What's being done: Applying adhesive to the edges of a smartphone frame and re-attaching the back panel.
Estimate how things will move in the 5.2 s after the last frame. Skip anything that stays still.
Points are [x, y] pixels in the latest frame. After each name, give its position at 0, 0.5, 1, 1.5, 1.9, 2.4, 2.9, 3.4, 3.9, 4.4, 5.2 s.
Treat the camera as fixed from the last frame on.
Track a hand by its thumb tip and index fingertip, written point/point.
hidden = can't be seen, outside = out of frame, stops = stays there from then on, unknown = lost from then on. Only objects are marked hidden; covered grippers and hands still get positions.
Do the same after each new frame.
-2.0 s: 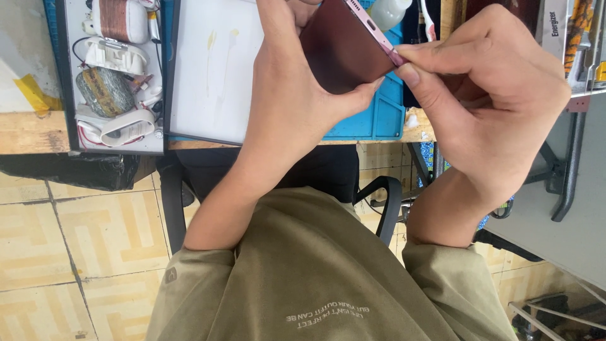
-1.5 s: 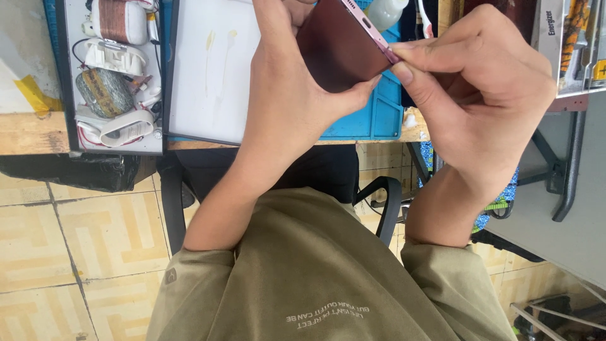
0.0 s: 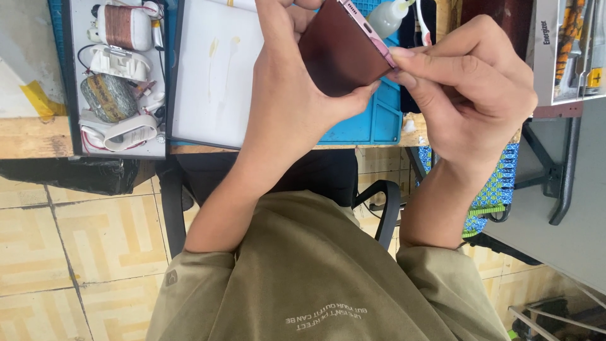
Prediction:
bronze-pink smartphone: [345, 47] [345, 48] [346, 49] [347, 48] [349, 51] [349, 52] [349, 53] [349, 52] [338, 63] [325, 92] [326, 87]
needle-tip squeeze bottle: [386, 18] [386, 18] [386, 18] [386, 18] [386, 18] [456, 119] [404, 145] [407, 151] [442, 124] [371, 19] [371, 19]
thin purple plastic pry strip: [392, 63] [392, 65] [394, 66] [398, 70] [402, 68] [401, 68] [402, 69] [403, 70] [392, 89] [381, 107] hidden
left hand: [383, 78]/[312, 8] [385, 78]/[316, 7] [386, 78]/[318, 9] [384, 82]/[317, 9] [384, 85]/[316, 11] [382, 84]/[317, 15] [384, 84]/[315, 16] [384, 84]/[315, 16] [373, 96]/[307, 31] [362, 116]/[286, 72] [363, 110]/[291, 65]
right hand: [389, 60]/[403, 52] [392, 62]/[402, 52] [393, 63]/[402, 52] [403, 68]/[408, 46] [382, 42]/outside [434, 129]/[457, 102] [391, 154]/[406, 126] [398, 152]/[411, 131] [431, 136]/[457, 109] [378, 42]/outside [390, 97]/[372, 102]

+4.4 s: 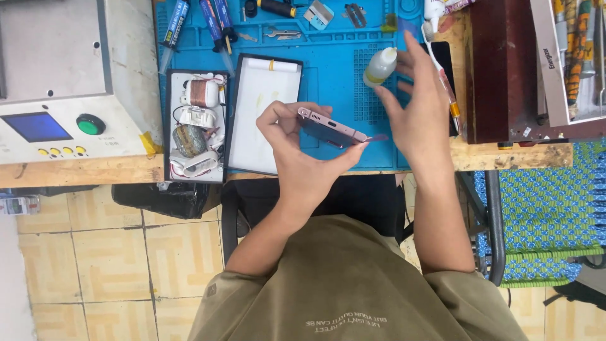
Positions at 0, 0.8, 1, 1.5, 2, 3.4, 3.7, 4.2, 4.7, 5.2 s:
bronze-pink smartphone: [330, 130] [330, 126] [331, 126] [330, 124] [332, 122] [334, 120] [336, 115] [338, 112] stops
thin purple plastic pry strip: [377, 138] hidden hidden hidden hidden hidden [373, 121] hidden hidden hidden
left hand: [365, 147]/[299, 117] [364, 142]/[302, 113] [363, 140]/[301, 111] [363, 138]/[302, 111] [364, 136]/[302, 110] [366, 134]/[304, 106] [364, 131]/[299, 104] [366, 126]/[367, 108] stops
right hand: [385, 87]/[408, 40] [381, 130]/[365, 135] [380, 132]/[367, 133] [379, 132]/[366, 133] [378, 133]/[368, 131] [378, 128]/[368, 125] [376, 120]/[386, 100] [384, 116]/[376, 118] stops

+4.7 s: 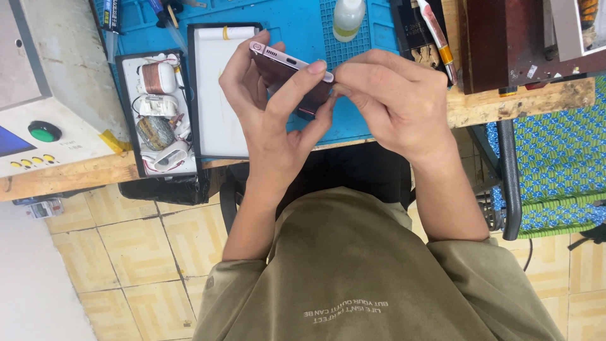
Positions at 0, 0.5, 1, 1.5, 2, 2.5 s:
bronze-pink smartphone: [290, 78] [291, 76] [292, 75] [292, 76] [297, 73] [303, 73]
left hand: [328, 89]/[319, 68] [328, 87]/[320, 66] [327, 88]/[318, 65] [328, 87]/[319, 64] [329, 91]/[319, 56] [332, 91]/[319, 57]
right hand: [345, 75]/[336, 79] [346, 74]/[337, 78] [346, 77]/[338, 82] [343, 79]/[339, 81] [342, 75]/[340, 71] [334, 72]/[359, 89]

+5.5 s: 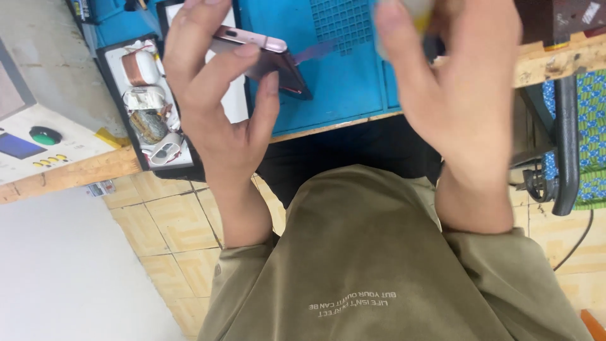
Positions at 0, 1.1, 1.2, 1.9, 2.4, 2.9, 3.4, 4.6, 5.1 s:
bronze-pink smartphone: [265, 59] [263, 56] [260, 57] [244, 73] [238, 83] [235, 80] [241, 78] [242, 73] [241, 72]
needle-tip squeeze bottle: hidden [363, 128] [365, 128] outside outside stops
thin purple plastic pry strip: [315, 51] [314, 49] [313, 52] [311, 74] [298, 84] hidden hidden hidden hidden
left hand: [264, 69]/[249, 51] [258, 59]/[251, 49] [273, 66]/[248, 59] [311, 82]/[240, 85] [303, 90]/[235, 97] [286, 82]/[218, 102] [293, 80]/[252, 76] stops

